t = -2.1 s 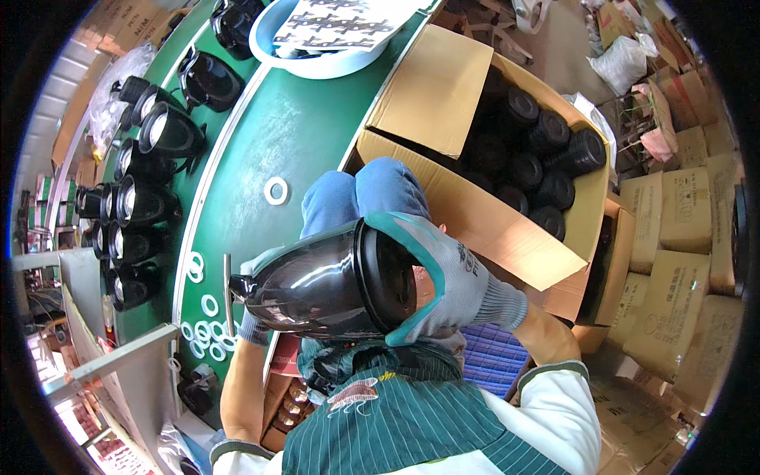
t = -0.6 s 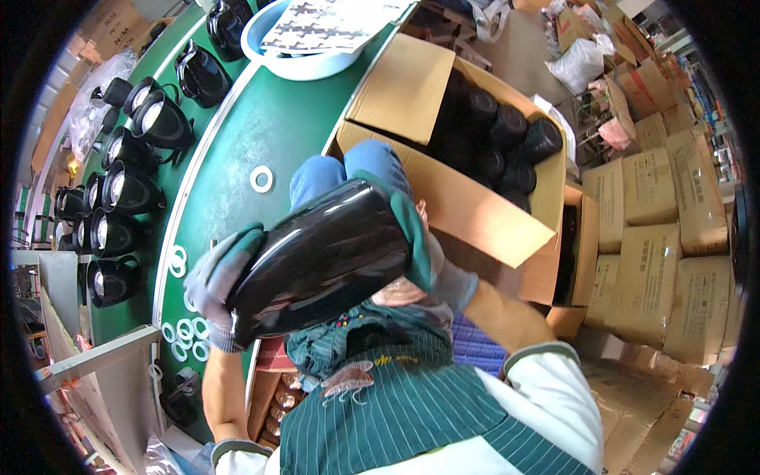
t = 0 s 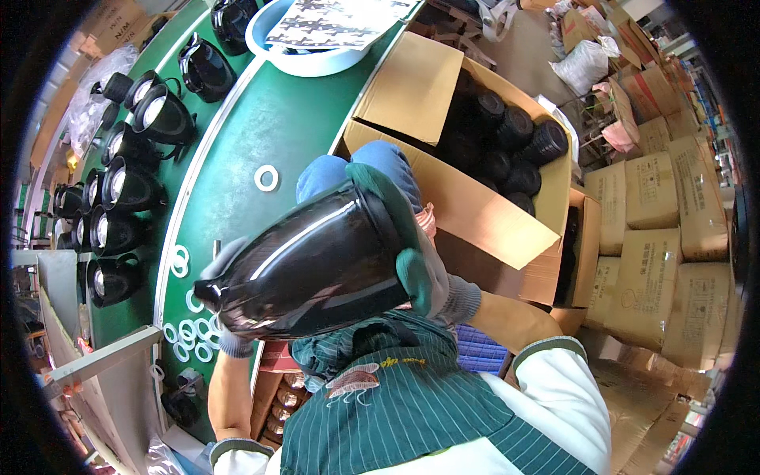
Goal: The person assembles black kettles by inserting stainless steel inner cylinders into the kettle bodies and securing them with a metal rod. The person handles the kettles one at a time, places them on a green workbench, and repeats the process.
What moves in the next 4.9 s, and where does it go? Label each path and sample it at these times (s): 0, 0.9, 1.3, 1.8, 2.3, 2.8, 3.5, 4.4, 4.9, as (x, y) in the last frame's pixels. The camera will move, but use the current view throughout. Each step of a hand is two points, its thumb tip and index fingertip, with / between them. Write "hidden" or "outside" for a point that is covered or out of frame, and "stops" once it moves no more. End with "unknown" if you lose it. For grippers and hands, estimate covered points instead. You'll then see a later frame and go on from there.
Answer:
black kettle: (311, 267) (418, 235) (374, 240) (360, 268) (352, 272) (354, 293) stops
metal T-handle tool: (217, 249) (217, 249) (217, 249) (216, 273) (345, 214) (348, 239) (349, 235) (300, 234) (346, 270)
round black base cap: (386, 232) hidden hidden (360, 241) (357, 252) (354, 266) (358, 276) (343, 272) (353, 281)
left hand: (235, 270)/(244, 246) (326, 313)/(329, 225) (316, 302)/(315, 255) (231, 286)/(206, 278) (328, 259)/(325, 206) (326, 254)/(324, 234) (346, 222)/(352, 226) (402, 204)/(410, 184) (343, 253)/(325, 249)
right hand: (399, 282)/(370, 192) (440, 196)/(402, 178) (407, 221)/(362, 169) (375, 228)/(338, 207) (424, 188)/(365, 169) (370, 202)/(348, 184) (421, 238)/(411, 275) (363, 374)/(346, 345) (434, 248)/(406, 208)

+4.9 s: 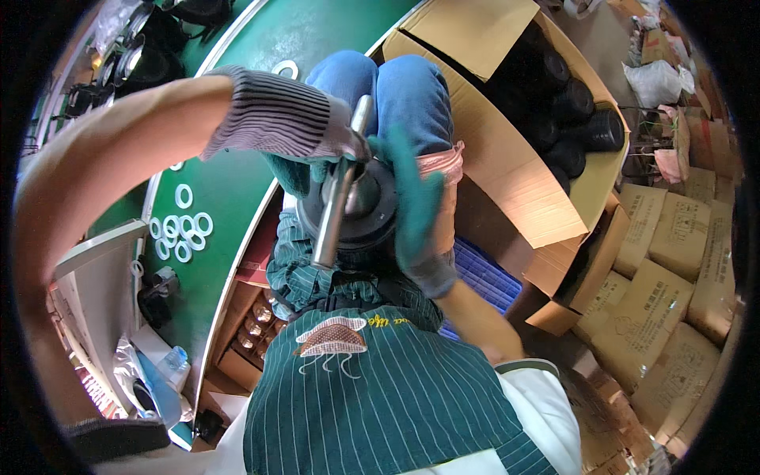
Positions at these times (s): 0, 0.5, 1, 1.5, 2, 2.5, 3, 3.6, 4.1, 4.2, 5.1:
black kettle: (350, 223) (347, 221) (353, 229) (353, 229) (352, 205) (319, 51) (296, 5) outside outside outside outside
metal T-handle tool: (344, 184) (341, 133) (364, 150) (372, 185) (210, 138) (235, 101) stops
bunch of three black kettle bodies: (180, 6) (180, 6) (180, 6) (180, 6) (180, 6) (180, 6) (180, 6) (180, 6) (180, 6) (180, 6) outside
left hand: (349, 164)/(331, 156) (365, 180)/(312, 159) (365, 207)/(340, 158) (345, 210)/(372, 162) (224, 152)/(205, 143) (263, 153)/(252, 119) (256, 126)/(248, 87) outside outside outside outside
right hand: (461, 189)/(440, 134) (378, 96)/(341, 103) (387, 104)/(363, 113) (427, 190)/(415, 197) (350, 259)/(361, 178) (395, 22)/(375, 24) outside (313, 7)/(296, 28) (301, 17)/(283, 38) (304, 20)/(286, 40) (287, 23)/(270, 40)

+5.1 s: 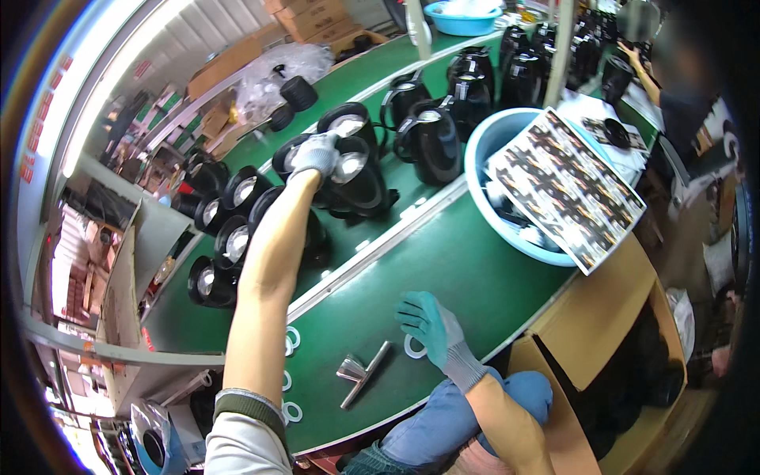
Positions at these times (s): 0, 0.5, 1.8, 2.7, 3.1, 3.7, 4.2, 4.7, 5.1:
bunch of three black kettle bodies: (335, 160) (362, 176) (352, 184) (459, 260) (446, 268) stops
black kettle: (297, 232) (297, 232) (306, 292) (309, 289) (311, 361) (434, 467) outside outside outside
left hand: (333, 158)/(334, 141) (361, 169)/(355, 158) (343, 167)/(336, 159) (464, 284)/(447, 218) (238, 394)/(239, 375) (381, 459)/(394, 441) outside outside outside/(449, 446)
right hand: (428, 294)/(406, 296) (428, 289)/(410, 287) (279, 341)/(274, 324) (306, 301)/(314, 273) (331, 389)/(325, 354) outside/(493, 470) outside/(536, 454) outside/(530, 473) outside

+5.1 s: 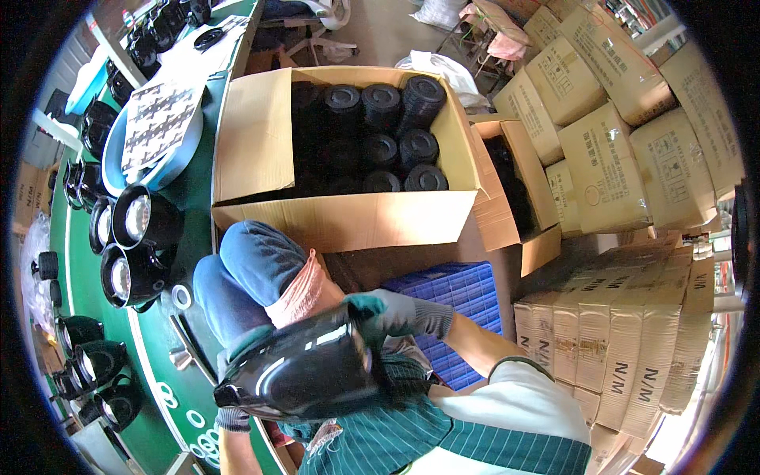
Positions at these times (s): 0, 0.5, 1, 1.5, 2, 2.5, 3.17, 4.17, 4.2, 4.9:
black kettle: (306, 366) (277, 352) (221, 407) (233, 336) (244, 365) (260, 383) (274, 379) (273, 359) (277, 359) (258, 347)
round black base cap: (424, 90) (424, 90) (428, 92) (362, 96) (208, 385) (220, 425) (245, 422) (298, 353) (297, 353) (280, 346)
left hand: (254, 357)/(247, 323) (245, 338)/(231, 320) (243, 341)/(223, 325) (254, 335)/(224, 314) (275, 374)/(256, 328) (295, 374)/(285, 330) (290, 379)/(285, 342) (228, 367)/(198, 331) (231, 371)/(197, 328) (260, 435)/(209, 393)
right hand: (365, 344)/(338, 325) (332, 298)/(317, 290) (431, 84)/(469, 84) (380, 106)/(380, 91) (302, 391)/(240, 349) (320, 423)/(254, 371) (341, 404)/(244, 350) (293, 313)/(287, 295) (290, 322)/(287, 294) (336, 253)/(282, 270)

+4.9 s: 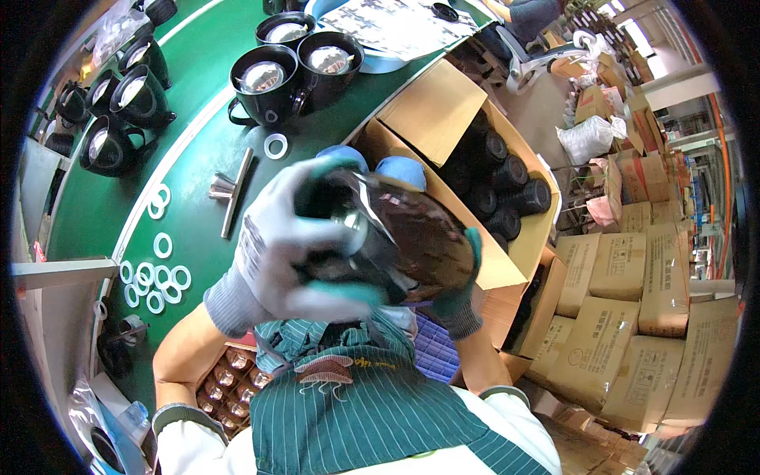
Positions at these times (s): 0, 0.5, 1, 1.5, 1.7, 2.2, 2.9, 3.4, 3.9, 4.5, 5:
black kettle: (392, 237) (368, 227) (353, 236) (333, 227) (341, 237) (336, 230) (376, 274) (375, 269) (350, 232) (339, 238) (174, 154)
round black base cap: (442, 250) (453, 236) (422, 242) (429, 245) (419, 249) (420, 246) hidden hidden (433, 247) (437, 255) hidden
left hand: (356, 306)/(351, 229) (293, 228)/(313, 205) (270, 215)/(290, 203) (250, 212)/(257, 189) (258, 222)/(262, 197) (240, 209)/(258, 189) (362, 310)/(339, 265) (366, 336)/(348, 256) (258, 205)/(307, 205) (237, 199)/(254, 178) (172, 162)/(135, 120)
right hand: (478, 230)/(428, 208) (447, 248)/(450, 198) (389, 300)/(434, 205) (432, 247)/(411, 210) (407, 277)/(427, 191) (370, 289)/(408, 220) (388, 265)/(389, 225) (392, 271)/(405, 229) (414, 314)/(422, 219) (399, 258)/(414, 217) (314, 234)/(306, 219)

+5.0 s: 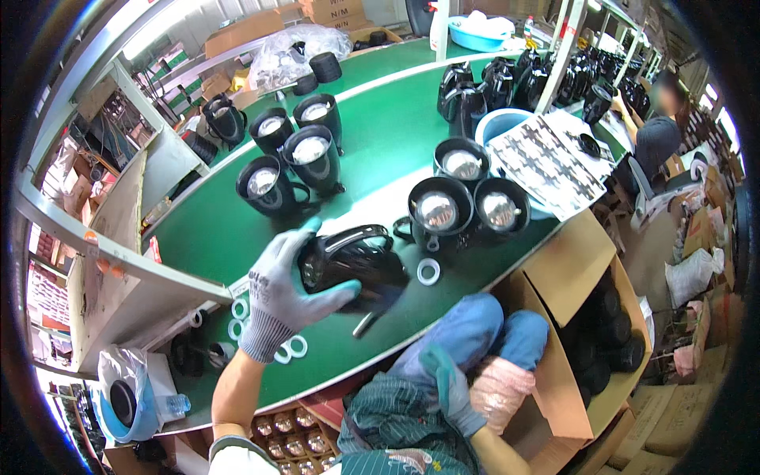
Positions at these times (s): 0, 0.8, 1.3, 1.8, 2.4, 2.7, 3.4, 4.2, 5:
black kettle: (353, 271) (413, 121) stops
black kettle: (312, 159) (321, 149) (350, 234) (515, 369) (413, 375) (425, 361) (476, 362) (480, 378) (447, 388)
round black base cap: hidden hidden hidden hidden hidden (590, 346) (545, 367) (517, 385) (517, 416)
left hand: (352, 284)/(321, 223) (344, 163)/(329, 132) (320, 276)/(337, 249) (406, 361)/(430, 316) (419, 358)/(424, 341) (434, 362)/(434, 341) (433, 349)/(452, 349) (448, 364)/(462, 342) (392, 355)/(397, 342)
right hand: (443, 368)/(439, 348) (460, 360)/(437, 356) (423, 357)/(458, 285) (521, 413)/(550, 384) (560, 384)/(555, 374) (570, 348)/(603, 340) (519, 424)/(553, 350) (493, 401)/(515, 362) (478, 463)/(528, 399)

